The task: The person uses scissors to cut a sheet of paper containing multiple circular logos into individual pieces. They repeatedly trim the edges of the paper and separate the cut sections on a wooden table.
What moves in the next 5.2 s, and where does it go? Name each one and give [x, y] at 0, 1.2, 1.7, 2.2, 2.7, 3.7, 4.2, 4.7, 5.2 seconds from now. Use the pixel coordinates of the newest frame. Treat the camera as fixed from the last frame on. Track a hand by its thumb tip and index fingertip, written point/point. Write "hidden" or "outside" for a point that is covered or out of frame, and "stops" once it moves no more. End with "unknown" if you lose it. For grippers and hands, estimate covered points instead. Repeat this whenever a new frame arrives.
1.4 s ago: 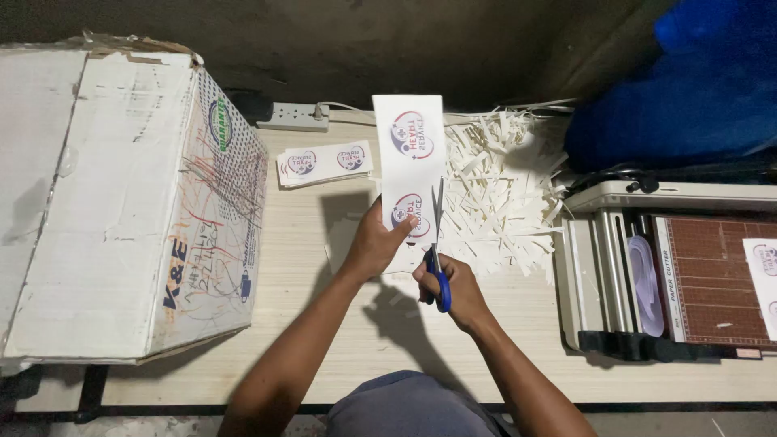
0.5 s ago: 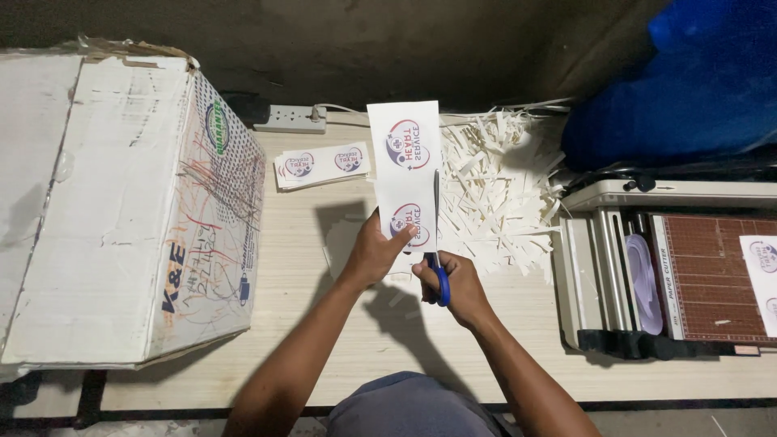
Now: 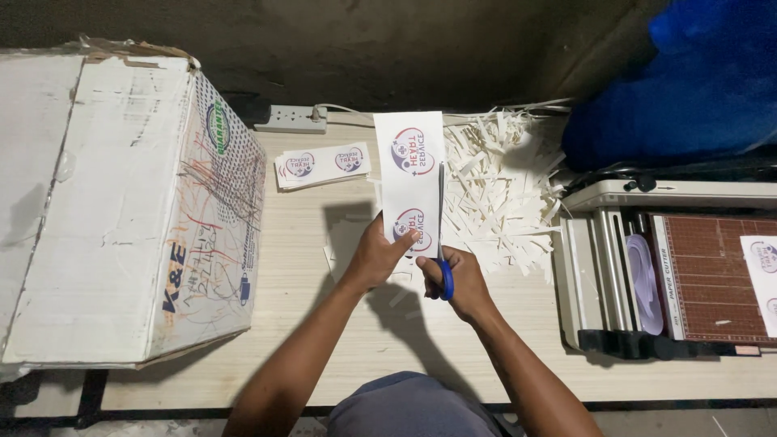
blue-handled scissors: [441, 239] [457, 215] [516, 191] [489, 210] [427, 270] [434, 270] [440, 262] [468, 246] [446, 264]
white paper strip with two logos: [410, 186] [429, 206] [430, 248] [393, 225] [349, 212] [368, 215] [382, 224] [423, 231] [392, 187]
left hand: [417, 233]/[413, 215] [426, 254]/[424, 233] [404, 286]/[410, 259] [409, 258]/[407, 236] [392, 215]/[389, 211] [412, 221]/[410, 218] [426, 238]/[422, 238] [423, 277]/[423, 266] [400, 232]/[397, 219]
right hand: [419, 258]/[423, 270] [433, 232]/[430, 237] [480, 213]/[484, 211] [454, 234]/[455, 239] [408, 297]/[412, 297] [414, 293]/[422, 300] [422, 284]/[429, 293] [442, 274]/[452, 274] [424, 292]/[427, 290]

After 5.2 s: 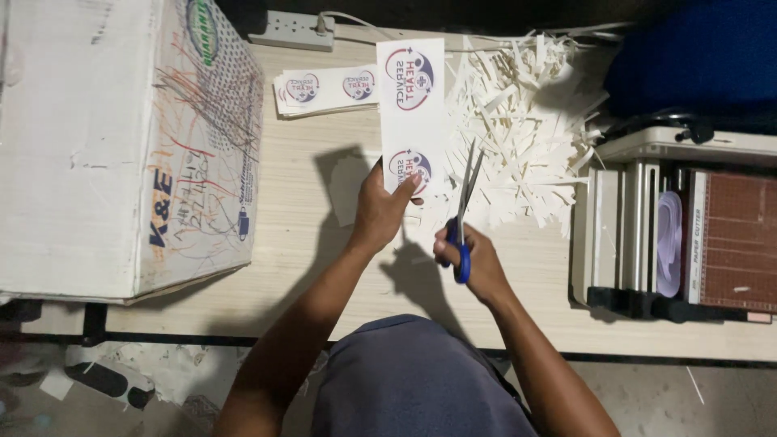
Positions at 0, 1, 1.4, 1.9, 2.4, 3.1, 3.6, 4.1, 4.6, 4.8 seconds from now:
blue-handled scissors: [463, 215] [441, 235] [449, 220] [451, 218] [462, 203] [473, 190] [477, 183] [477, 183] [546, 159] [551, 166]
white paper strip with two logos: [412, 121] [418, 112] [435, 127] [436, 129] [443, 145] [450, 156] [451, 159] [452, 163] [456, 211] [450, 194]
left hand: [417, 176]/[414, 161] [423, 171]/[419, 155] [432, 186]/[429, 168] [435, 187]/[432, 172] [441, 200]/[437, 187] [443, 209]/[445, 196] [444, 214]/[445, 198] [446, 215]/[447, 201] [430, 254]/[434, 227] [402, 205]/[403, 185]
right hand: [435, 243]/[438, 241] [420, 254]/[429, 265] [427, 245]/[433, 252] [427, 243]/[435, 253] [436, 227]/[440, 237] [445, 208]/[444, 216] [447, 202]/[445, 208] [447, 201]/[446, 212] [498, 182]/[505, 186] [504, 193]/[510, 196]

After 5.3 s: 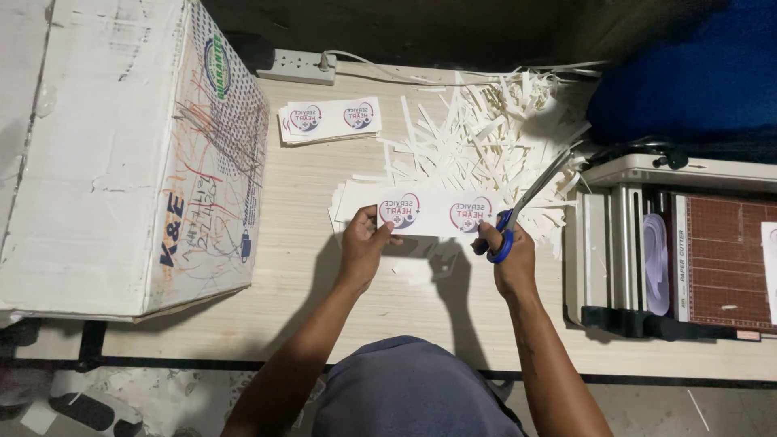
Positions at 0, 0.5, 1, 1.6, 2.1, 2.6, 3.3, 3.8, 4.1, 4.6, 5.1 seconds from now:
blue-handled scissors: [520, 208] [487, 233] [484, 235] [480, 238] [482, 233] [480, 231] [479, 232] [478, 233] [475, 234] [496, 232] [565, 228]
white paper strip with two logos: [435, 212] [342, 135] [336, 118] stops
white paper strip with two logos: [396, 212] [396, 212] [396, 212] [396, 212] [396, 212] [396, 212] [396, 212] [396, 212] [396, 212] [448, 211] [475, 183]
left hand: [392, 223]/[390, 210] [310, 150]/[305, 141] [304, 128]/[298, 119] [389, 224]/[366, 204] [393, 227]/[362, 194] [394, 228]/[365, 194] [393, 227]/[363, 190] [392, 229]/[367, 196] [391, 229]/[365, 211] [456, 208]/[454, 199] [438, 182]/[437, 172]
right hand: [484, 225]/[487, 227] [473, 257]/[494, 259] [474, 261]/[495, 259] [472, 261]/[495, 259] [471, 257]/[496, 255] [471, 257]/[499, 250] [469, 257]/[495, 250] [469, 257]/[493, 251] [468, 259]/[492, 251] [481, 258]/[500, 257] [538, 238]/[540, 239]

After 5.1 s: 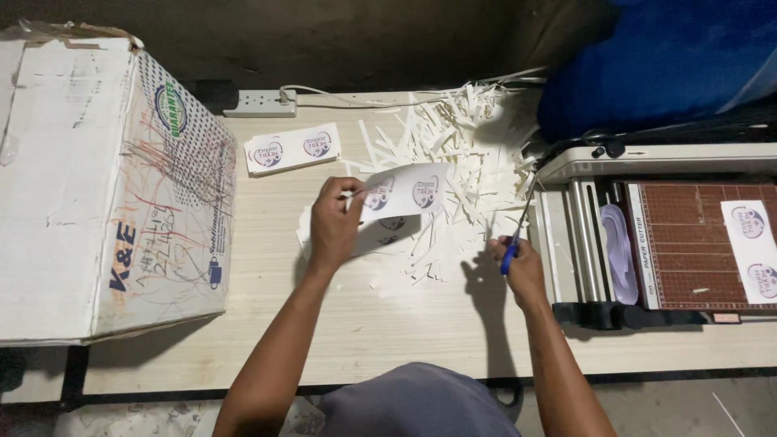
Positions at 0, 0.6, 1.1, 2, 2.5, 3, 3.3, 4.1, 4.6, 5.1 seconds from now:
blue-handled scissors: [517, 231] [464, 200] [428, 227] [407, 244] [421, 237] [422, 237] [454, 215] [404, 263] [405, 258] [404, 255]
white paper strip with two logos: [399, 193] [376, 199] [336, 203] [330, 193] [349, 196] [349, 198] [387, 199] [356, 166] [365, 169] [364, 162]
left hand: [365, 196]/[363, 187] [352, 232]/[346, 199] [383, 211]/[385, 206] [383, 199]/[383, 194] [399, 214]/[397, 209] [401, 219]/[401, 217] [391, 246]/[395, 238] [369, 201]/[359, 183] [377, 204]/[366, 187] [377, 204]/[367, 185]
right hand: [491, 243]/[498, 244] [438, 220]/[443, 218] [407, 249]/[411, 246] [392, 271]/[398, 277] [400, 259]/[408, 265] [403, 260]/[410, 270] [425, 242]/[430, 240] [388, 290]/[395, 291] [389, 283]/[395, 286] [388, 279]/[398, 288]

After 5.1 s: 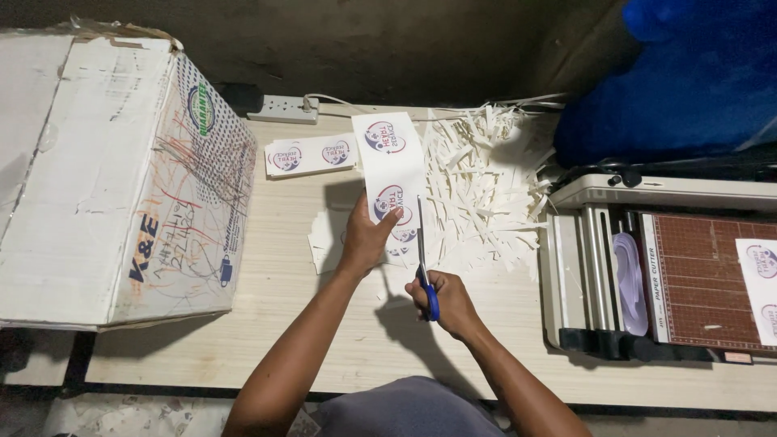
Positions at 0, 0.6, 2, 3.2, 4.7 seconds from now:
blue-handled scissors: [422, 262] [429, 252] [438, 243] [452, 215] [473, 207]
white paper strip with two logos: [391, 170] [408, 177] [414, 190] [426, 205] [387, 228]
left hand: [401, 210]/[392, 192] [412, 226]/[402, 201] [418, 236]/[412, 214] [427, 251]/[422, 226] [423, 242]/[421, 231]
right hand: [405, 285]/[415, 295] [411, 273]/[418, 282] [419, 261]/[427, 274] [431, 231]/[427, 230] [441, 232]/[444, 234]

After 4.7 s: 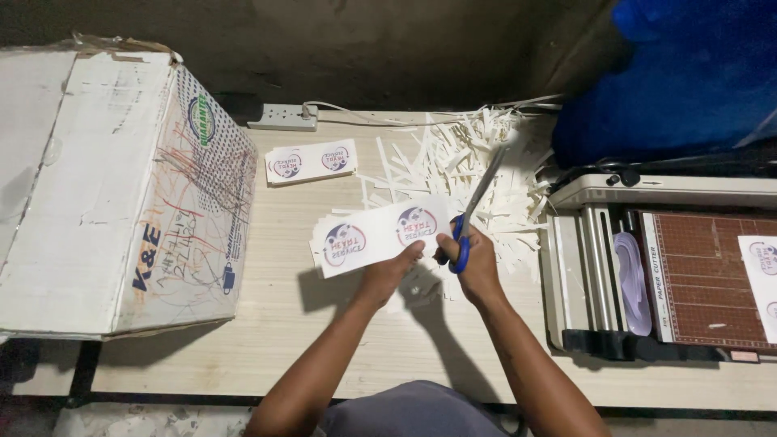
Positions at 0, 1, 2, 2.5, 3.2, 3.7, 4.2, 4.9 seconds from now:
blue-handled scissors: [470, 211] [424, 263] [434, 252] [467, 227] [425, 269] [420, 265] [421, 263] [426, 251]
white paper strip with two logos: [385, 234] [362, 212] [379, 218] [401, 213] [382, 162] [387, 165] [389, 164] [401, 174]
left hand: [422, 248]/[419, 236] [403, 213]/[403, 212] [418, 227]/[414, 227] [414, 256]/[413, 250] [396, 208]/[388, 195] [399, 210]/[394, 198] [401, 209]/[395, 197] [409, 220]/[405, 207]
right hand: [439, 236]/[442, 238] [407, 286]/[412, 291] [416, 272]/[423, 283] [437, 251]/[443, 249] [409, 295]/[414, 297] [405, 290]/[410, 295] [405, 287]/[415, 297] [408, 274]/[416, 282]

